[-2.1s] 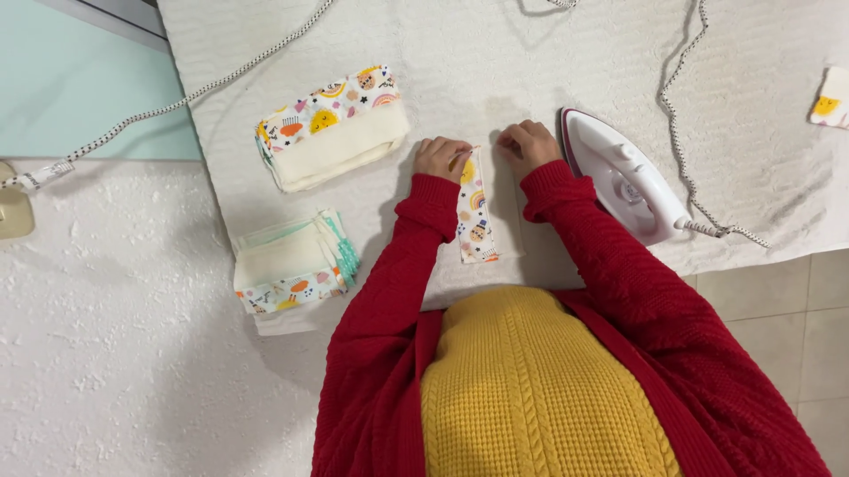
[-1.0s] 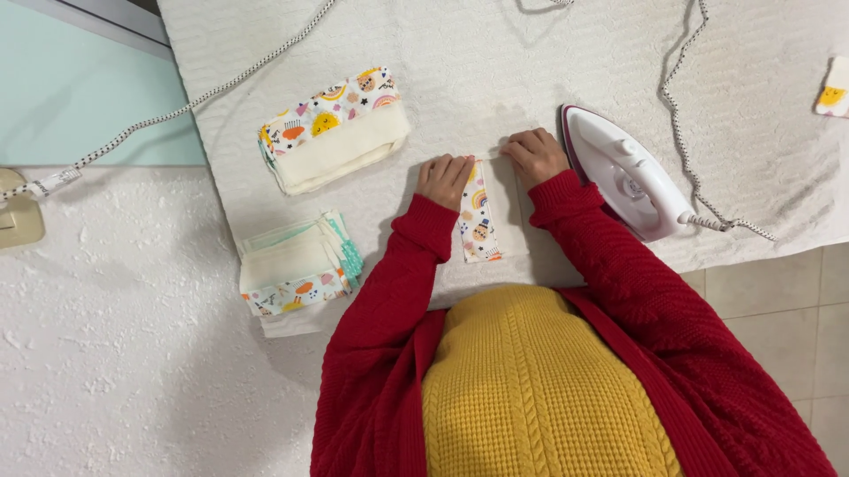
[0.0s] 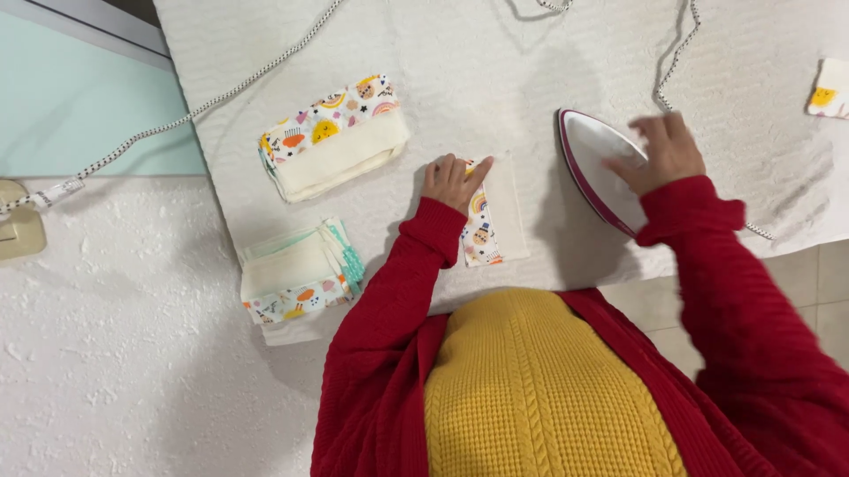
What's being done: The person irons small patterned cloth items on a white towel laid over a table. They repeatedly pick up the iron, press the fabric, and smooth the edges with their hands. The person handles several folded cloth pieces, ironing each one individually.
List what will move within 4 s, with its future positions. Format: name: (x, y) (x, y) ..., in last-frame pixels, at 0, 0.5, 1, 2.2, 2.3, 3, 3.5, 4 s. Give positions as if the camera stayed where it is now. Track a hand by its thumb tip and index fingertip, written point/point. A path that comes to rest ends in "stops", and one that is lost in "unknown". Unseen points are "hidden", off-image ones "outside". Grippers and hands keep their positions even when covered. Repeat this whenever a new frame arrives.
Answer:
white and magenta iron: (610, 170) (570, 140) (583, 156) (588, 151) (587, 152) (598, 158) (589, 150) (580, 151)
left hand: (456, 188)/(486, 158) (460, 185)/(486, 158) (463, 184)/(489, 161) (465, 179)/(495, 158) (465, 179)/(495, 158) (485, 167)/(500, 153) (488, 168)/(504, 159) (473, 170)/(485, 158)
right hand: (608, 159)/(635, 129) (557, 160)/(589, 131) (581, 181)/(599, 149) (581, 175)/(601, 141) (582, 176)/(602, 140) (594, 177)/(617, 146) (586, 174)/(608, 138) (577, 177)/(600, 146)

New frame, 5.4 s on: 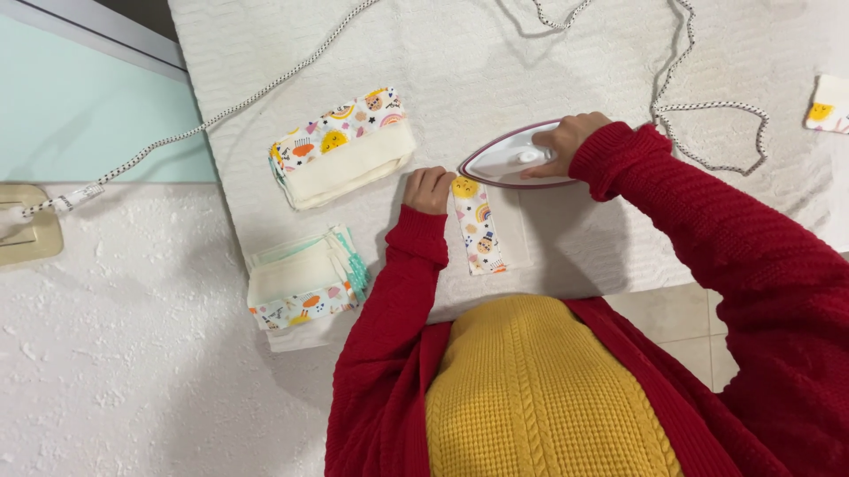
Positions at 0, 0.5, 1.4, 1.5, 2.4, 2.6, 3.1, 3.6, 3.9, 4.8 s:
white and magenta iron: (525, 156) (515, 153) (496, 155) (495, 156) (493, 154) (492, 154) (491, 155) (491, 154) (493, 154) (491, 147)
left hand: (444, 183)/(449, 175) (430, 188)/(432, 179) (434, 203)/(426, 187) (435, 203)/(427, 187) (431, 202)/(439, 205) (430, 204)/(438, 206) (429, 202)/(437, 205) (430, 202)/(437, 204) (429, 199)/(437, 202) (427, 195)/(434, 197)
right hand: (524, 178)/(547, 152) (510, 178)/(534, 151) (488, 174)/(506, 143) (488, 174)/(504, 141) (485, 170)/(505, 142) (483, 170)/(503, 140) (483, 171)/(496, 137) (484, 171)/(498, 134) (484, 170)/(496, 131) (482, 160)/(497, 124)

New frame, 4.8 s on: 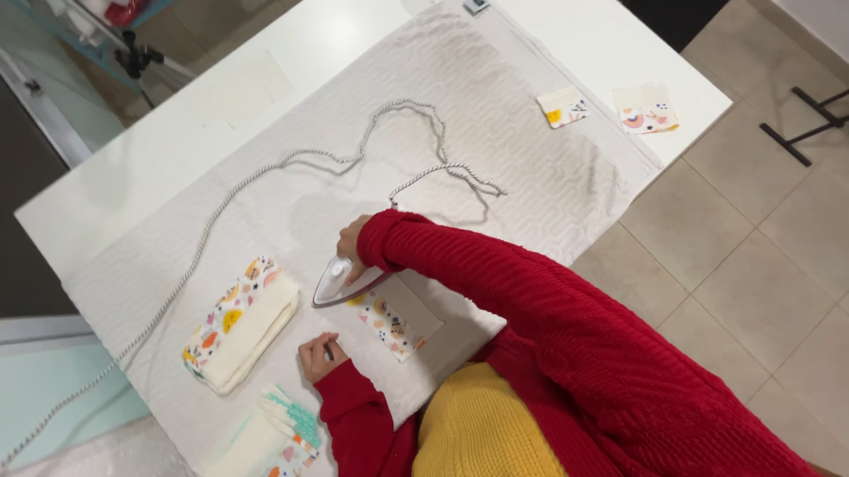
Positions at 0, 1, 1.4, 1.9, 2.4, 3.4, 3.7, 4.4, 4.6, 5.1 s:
white and magenta iron: (348, 276) (407, 246) (358, 296) (371, 293) (445, 248) (429, 250) (430, 255) (470, 216) (469, 213) (488, 195)
cream cloth with patterned band: (397, 318) (397, 318) (397, 318) (397, 318) (393, 331) outside outside stops
cream cloth with patterned band: (241, 325) (241, 325) (241, 325) (241, 325) (241, 325) (241, 325) (241, 325) (241, 325) (246, 338) (339, 281)
left hand: (328, 339)/(334, 337) (347, 337)/(329, 318) (345, 333)/(334, 318) (337, 334)/(326, 315) (367, 300)/(362, 296) outside (290, 326)/(280, 317) (310, 320)/(295, 311) (305, 312)/(296, 312) (347, 299)/(348, 298)
right hand: (350, 289)/(351, 256) (400, 255)/(422, 233) (358, 299)/(380, 279) (369, 295)/(390, 276) (441, 250)/(466, 228) (287, 415)/(271, 404) (428, 256)/(418, 238) (488, 211)/(477, 182) (489, 207)/(479, 181) (360, 313)/(340, 277)

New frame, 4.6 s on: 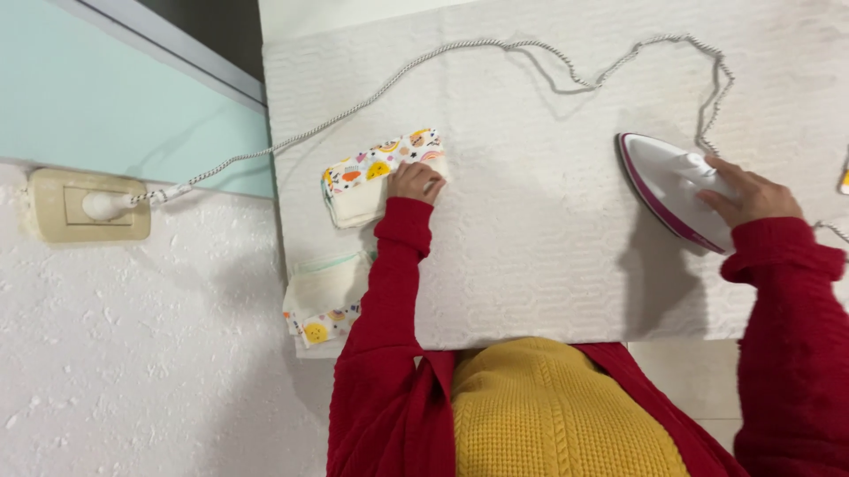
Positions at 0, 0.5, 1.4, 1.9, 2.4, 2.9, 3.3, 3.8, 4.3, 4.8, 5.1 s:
white and magenta iron: (679, 191) (738, 188) (674, 187) (651, 202) (556, 226) (583, 217) (566, 221) (520, 227) (538, 229) (609, 229) (579, 226)
cream cloth with patterned band: (385, 176) (553, 183) (585, 221) (534, 192) stops
left hand: (443, 185)/(436, 180) (505, 200)/(507, 201) (494, 227)/(484, 230) (491, 236)/(476, 238) (490, 228)/(480, 231) (489, 230)/(479, 229) (491, 235)/(482, 230) (472, 243)/(465, 242) (472, 238)/(465, 234) (494, 220)/(483, 213) (483, 218)/(472, 212)
right hand: (701, 197)/(714, 163) (510, 221)/(517, 176) (668, 195)/(681, 171) (656, 205)/(675, 203) (560, 237)/(583, 243) (588, 223)/(609, 237) (569, 230)/(589, 238) (523, 231)/(547, 239) (542, 236)/(566, 237) (615, 237)/(639, 219) (582, 244)/(600, 217)

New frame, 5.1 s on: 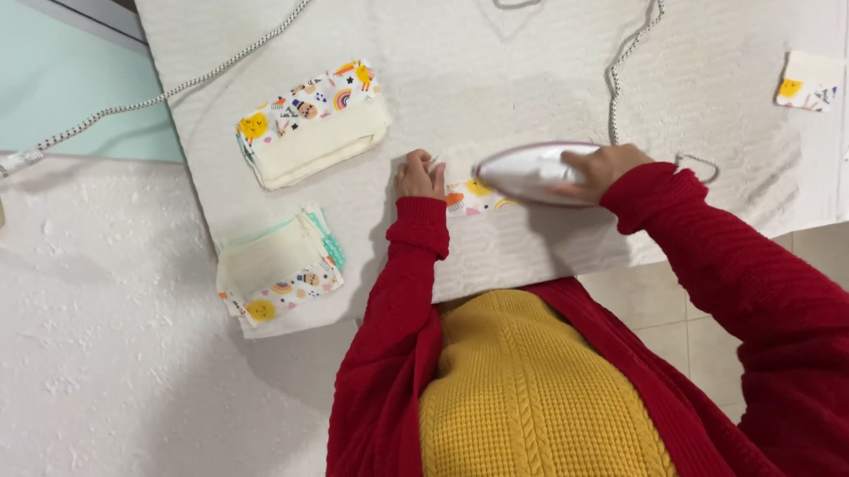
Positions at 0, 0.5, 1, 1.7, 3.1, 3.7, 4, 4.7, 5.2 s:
white and magenta iron: (547, 174) (515, 190) (516, 190) (584, 172) (479, 189) (540, 173) (617, 142) (670, 149) (670, 149)
cream cloth with patterned band: (488, 182) (488, 182) (488, 182) (488, 182) (488, 182) (488, 182) (488, 182) (499, 187) (489, 212)
left hand: (440, 167)/(426, 162) (433, 188)/(414, 176) (434, 186)/(416, 176) (435, 186)/(417, 174) (385, 191)/(368, 174) (432, 167)/(426, 157) (431, 168)/(425, 164) (446, 219)/(429, 200) (477, 259)/(467, 225)
right hand: (548, 190)/(565, 157) (526, 207)/(547, 180) (526, 207)/(545, 175) (587, 177)/(618, 152) (477, 203)/(498, 176) (530, 184)/(563, 163) (603, 142)/(639, 130) (548, 173)/(532, 153) (484, 167)/(474, 141)

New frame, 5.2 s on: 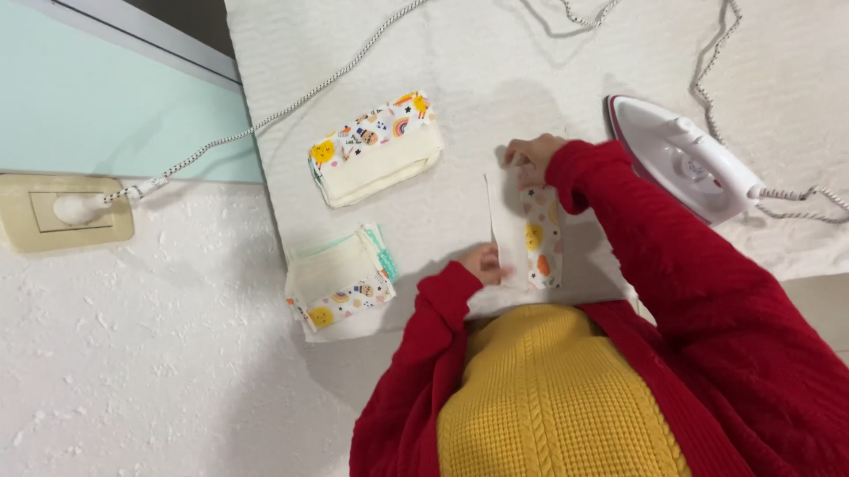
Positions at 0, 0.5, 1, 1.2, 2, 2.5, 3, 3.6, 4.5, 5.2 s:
white and magenta iron: (685, 160) (685, 160) (685, 160) (685, 160) (685, 160) (685, 160) (685, 160) (633, 164) (560, 168) (544, 168)
left hand: (513, 277)/(505, 244) (502, 183)/(499, 170) (498, 180)/(497, 175) (501, 180)/(499, 167) (489, 190)/(502, 179) (493, 194)/(505, 179) (482, 192)/(524, 173) (490, 190)/(528, 172) (484, 193)/(495, 183) (474, 191)/(479, 183)
right hand: (517, 187)/(509, 163) (545, 175)/(544, 162) (554, 169)/(555, 164) (548, 169)/(549, 157) (546, 174)/(545, 171) (548, 174)/(544, 169) (547, 173)/(543, 167) (629, 165)/(661, 147) (566, 192)/(592, 162) (551, 191)/(576, 163)

